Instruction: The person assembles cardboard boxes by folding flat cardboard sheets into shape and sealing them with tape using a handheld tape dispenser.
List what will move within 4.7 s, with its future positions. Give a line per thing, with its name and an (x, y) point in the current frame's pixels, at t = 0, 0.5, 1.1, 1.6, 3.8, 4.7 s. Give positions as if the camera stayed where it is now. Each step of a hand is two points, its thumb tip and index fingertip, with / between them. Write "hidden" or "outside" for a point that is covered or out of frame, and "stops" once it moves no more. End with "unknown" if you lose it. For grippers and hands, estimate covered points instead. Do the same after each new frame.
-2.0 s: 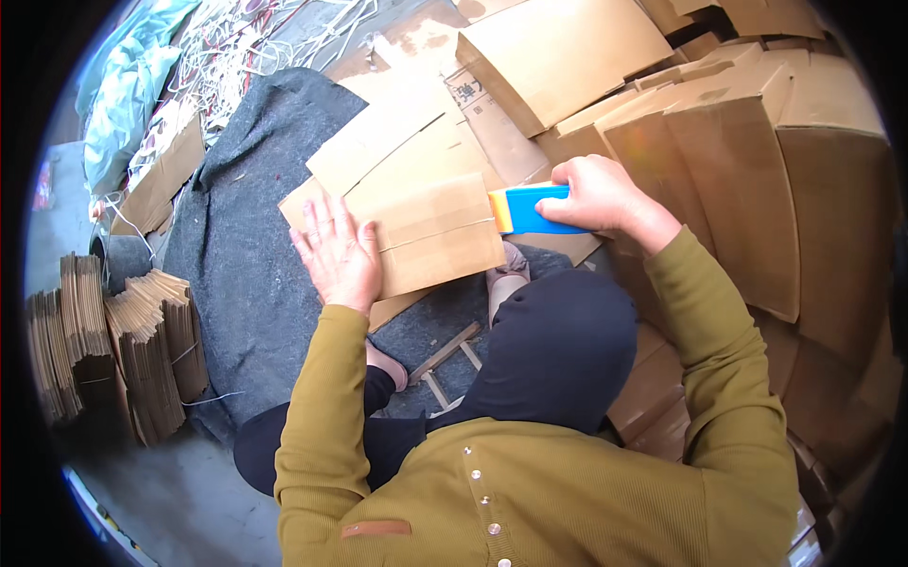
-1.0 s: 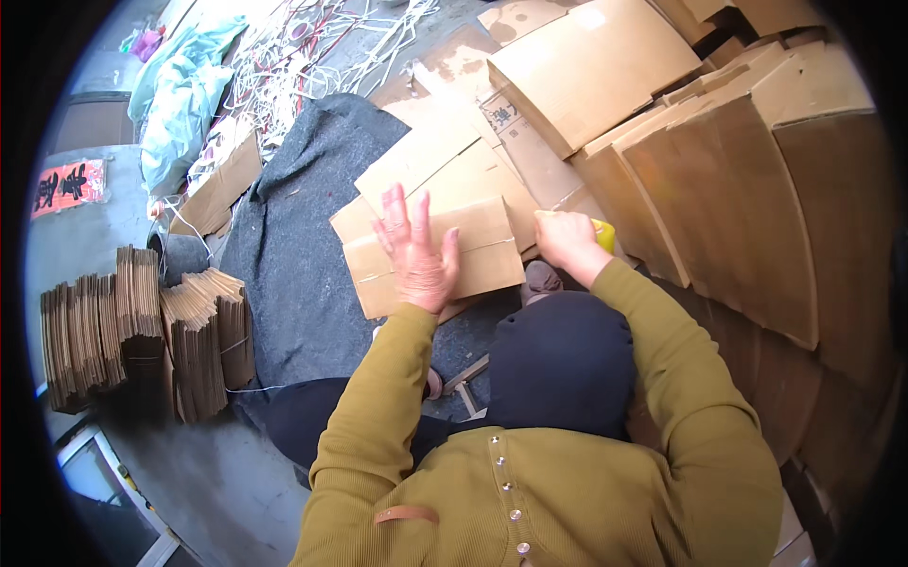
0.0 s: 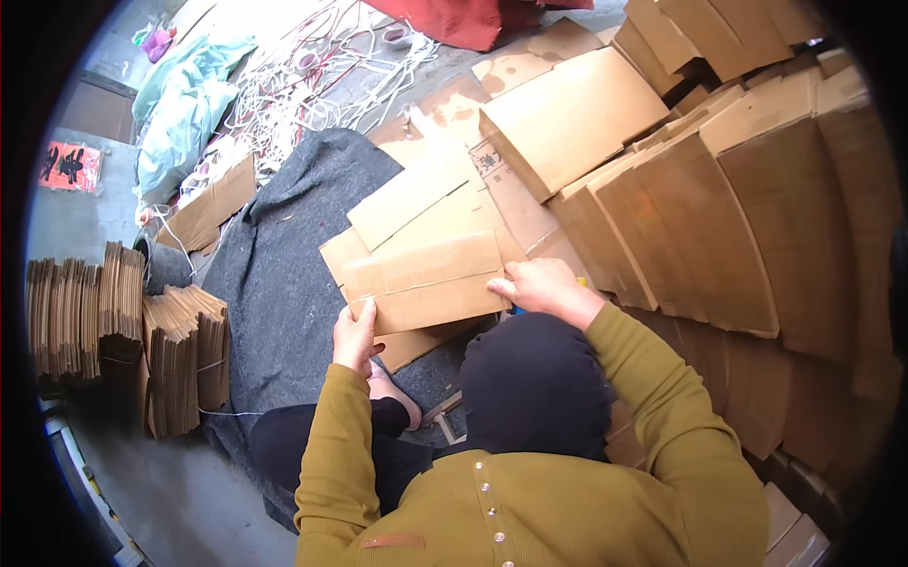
blue and yellow tape dispenser: (546, 298) (530, 259) (549, 319) (534, 275) (454, 243) (446, 265)
brown cardboard box: (428, 281) (497, 119) (615, 80) stops
brown cardboard box: (426, 206) (426, 206) (426, 206) (426, 206) (408, 284) (401, 286)
left hand: (363, 298)/(347, 296) (384, 125)/(379, 126) (590, 100)/(575, 100) (405, 279)/(383, 275) (373, 352)/(356, 322) (382, 246)/(369, 204)
right hand: (489, 283)/(514, 281) (540, 258)/(564, 221) (555, 315)/(565, 304) (544, 278)/(549, 265) (434, 229)/(451, 224) (422, 239)/(435, 235)

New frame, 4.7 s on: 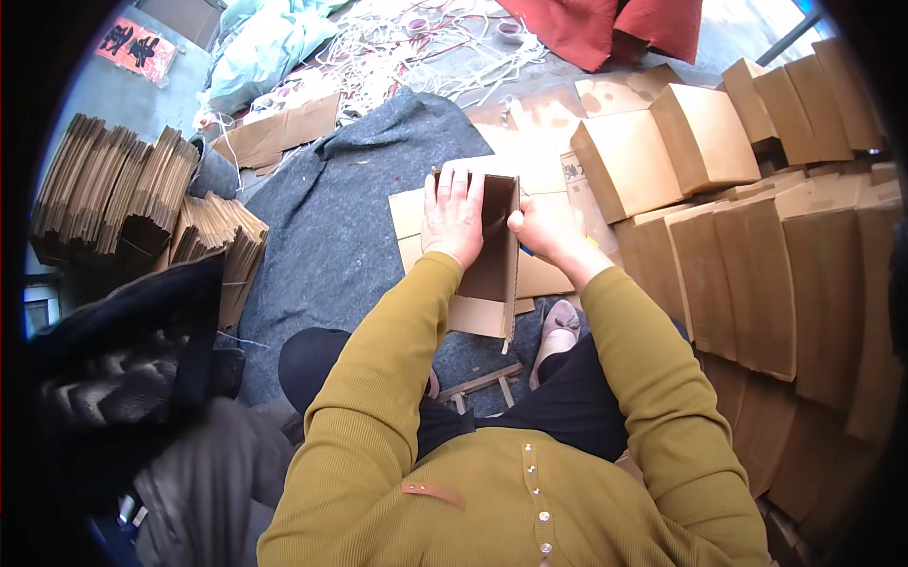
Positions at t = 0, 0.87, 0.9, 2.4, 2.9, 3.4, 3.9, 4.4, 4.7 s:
blue and yellow tape dispenser: (529, 247) (576, 237) (578, 237) (531, 252) (549, 205) (535, 225) (566, 239) (513, 212) (516, 214)
brown cardboard box: (477, 255) (476, 253) (478, 253) (483, 248) (462, 239) stops
left hand: (474, 211)/(477, 169) (502, 262)/(455, 225) (499, 261)/(457, 224) (475, 300)/(476, 277) (454, 176)/(487, 188) (478, 196)/(490, 205) (438, 205)/(444, 211) (431, 209)/(431, 212) (450, 213)/(455, 214)
right hand: (517, 216)/(525, 217) (479, 221)/(521, 216) (478, 221)/(522, 215) (494, 247)/(521, 227) (573, 200)/(573, 197) (560, 219)/(558, 211) (588, 236)/(595, 234) (519, 204)/(541, 208) (523, 204)/(543, 209)

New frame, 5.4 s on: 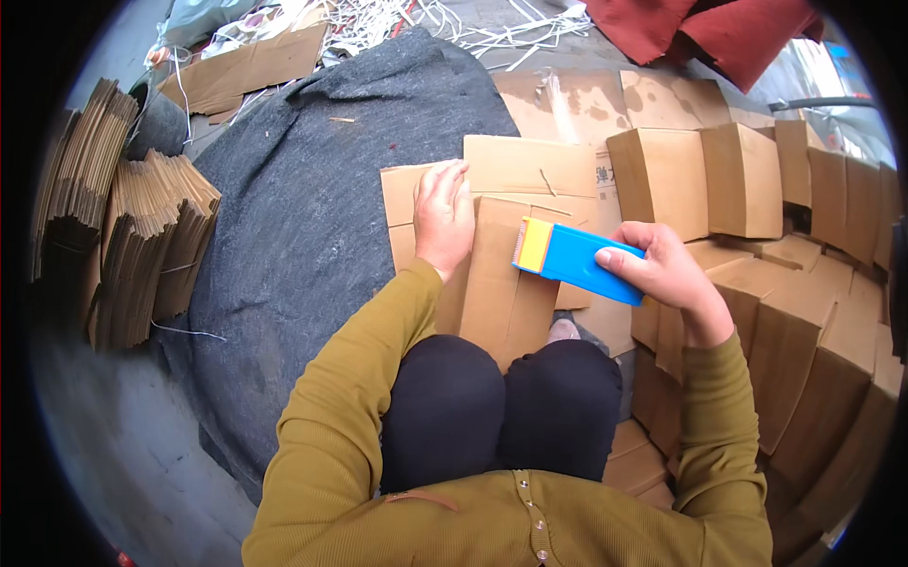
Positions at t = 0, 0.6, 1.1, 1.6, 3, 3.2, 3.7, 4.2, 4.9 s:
blue and yellow tape dispenser: (577, 259) (626, 272) (605, 258) (594, 269) (621, 420) (591, 421) (593, 394) (560, 360) (563, 359)
brown cardboard box: (504, 276) (511, 283) (513, 283) (521, 283) (504, 303) stops
left hand: (468, 187)/(463, 164) (532, 213)/(529, 208) (529, 211)/(526, 207) (537, 209)/(512, 205) (543, 387)/(561, 389) (535, 392)/(543, 391) (435, 315)/(435, 321) (442, 300)/(441, 302) (434, 324)/(420, 314)
right hand: (600, 257)/(610, 266) (651, 275)/(659, 283) (615, 255)/(628, 256) (545, 248)/(546, 242) (650, 431)/(645, 394) (608, 429)/(612, 400) (606, 405)/(618, 389) (568, 364)/(590, 351) (574, 360)/(593, 352)

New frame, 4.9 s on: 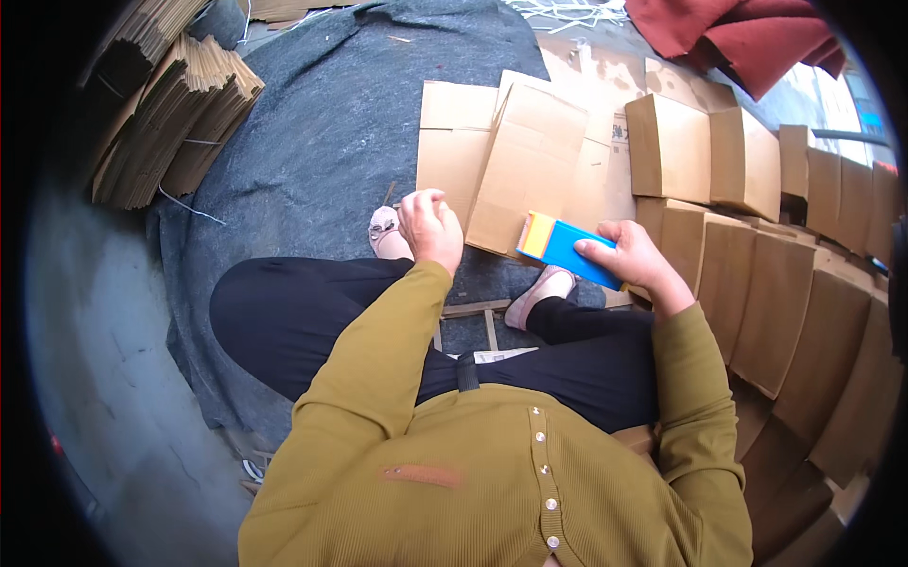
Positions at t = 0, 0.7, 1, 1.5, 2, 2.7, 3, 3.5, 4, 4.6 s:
blue and yellow tape dispenser: (570, 251) (638, 278) (597, 258) (575, 255) (600, 252) (579, 303) (542, 294) (678, 223) (639, 253) (637, 246)
left hand: (448, 205)/(437, 193) (499, 257)/(500, 259) (499, 258)/(500, 257) (497, 258)/(502, 256) (497, 266)/(484, 269) (491, 79)/(484, 23) (494, 105)/(471, 86) (474, 144)/(456, 133) (599, 200)/(616, 213) (505, 164)/(506, 170)
right hand: (582, 246)/(599, 254) (646, 280)/(650, 285) (598, 254)/(616, 257) (536, 240)/(539, 222) (559, 229)/(580, 241) (528, 300)/(526, 294) (530, 279)/(539, 282) (688, 226)/(697, 230) (666, 266)/(664, 252) (659, 250)/(658, 256)

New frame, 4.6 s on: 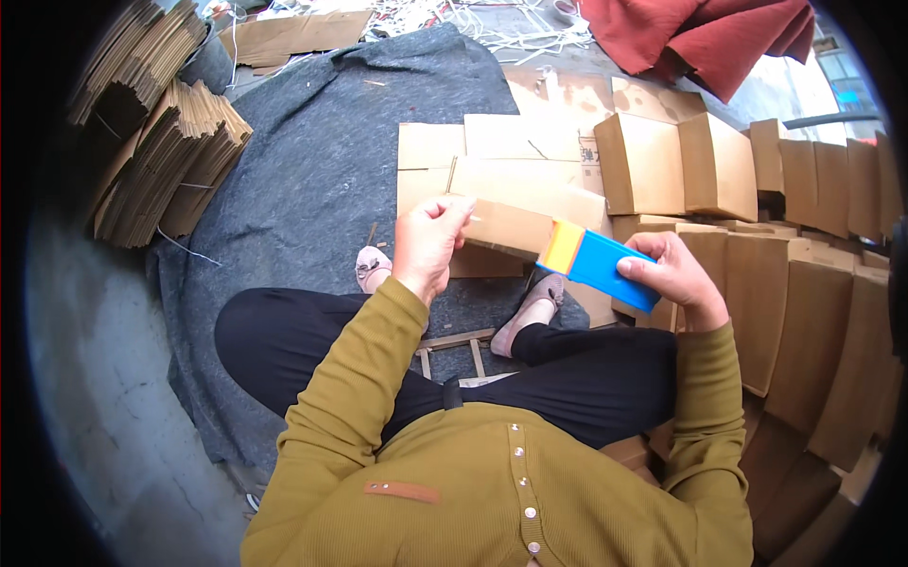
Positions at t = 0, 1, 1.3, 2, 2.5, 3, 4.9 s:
blue and yellow tape dispenser: (599, 265) (541, 212) (528, 215) (537, 218) (528, 220) (604, 250) (648, 271)
left hand: (468, 202)/(470, 206) (429, 176)/(430, 178) (441, 185)/(443, 188) (432, 189)/(431, 184) (484, 158)/(465, 152) (481, 159)/(457, 162) (590, 271)/(601, 217)
right hand: (620, 267)/(622, 272) (537, 196)/(567, 208) (523, 199)/(561, 204) (533, 201)/(569, 212) (517, 204)/(554, 208) (611, 242)/(623, 253) (652, 267)/(666, 276)

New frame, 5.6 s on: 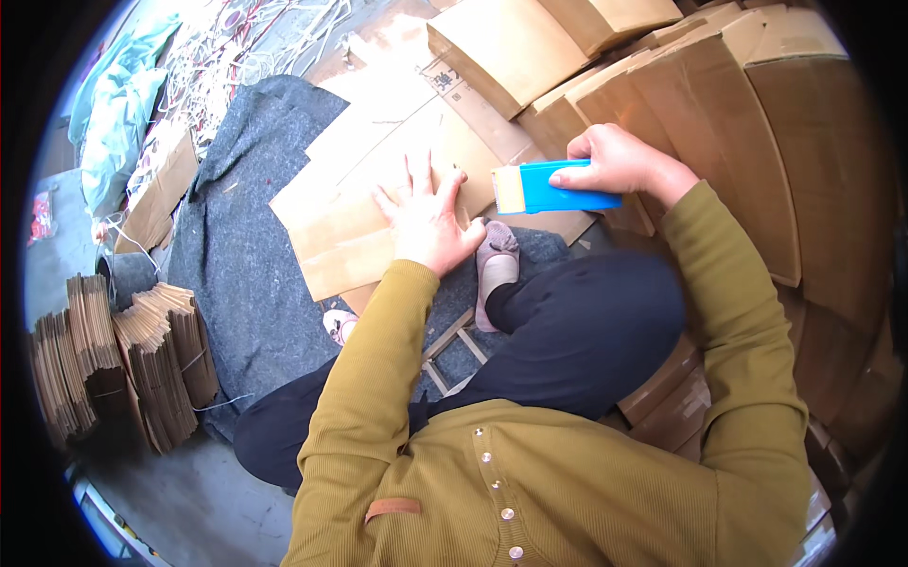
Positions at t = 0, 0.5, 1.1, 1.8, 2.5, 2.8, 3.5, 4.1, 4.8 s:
blue and yellow tape dispenser: (556, 187) (556, 207) (519, 213) (491, 223) (483, 206) (531, 189) (509, 217) (508, 235) (495, 197)
brown cardboard box: (380, 234) (356, 250) (360, 246) (360, 243) (353, 137) (485, 32) (521, 31) stops
flat cardboard sheet: (402, 142) (402, 142) (402, 142) (402, 142) (402, 142) (402, 142) (402, 142) (402, 142) (390, 182)
left hand: (474, 224)/(459, 176) (448, 246)/(436, 199) (436, 219)/(445, 195) (406, 216)/(384, 178) (232, 180)/(247, 164) (392, 54)/(372, 66) (513, 86)/(497, 100) (537, 108)/(529, 127) (374, 245)/(368, 251)
right hand: (559, 184)/(588, 178) (565, 207)/(591, 201) (456, 222)/(464, 220) (447, 198)/(483, 201) (466, 191)/(473, 158) (533, 182)/(554, 148) (512, 212)/(520, 192) (501, 221)/(502, 196) (495, 200)/(510, 196)

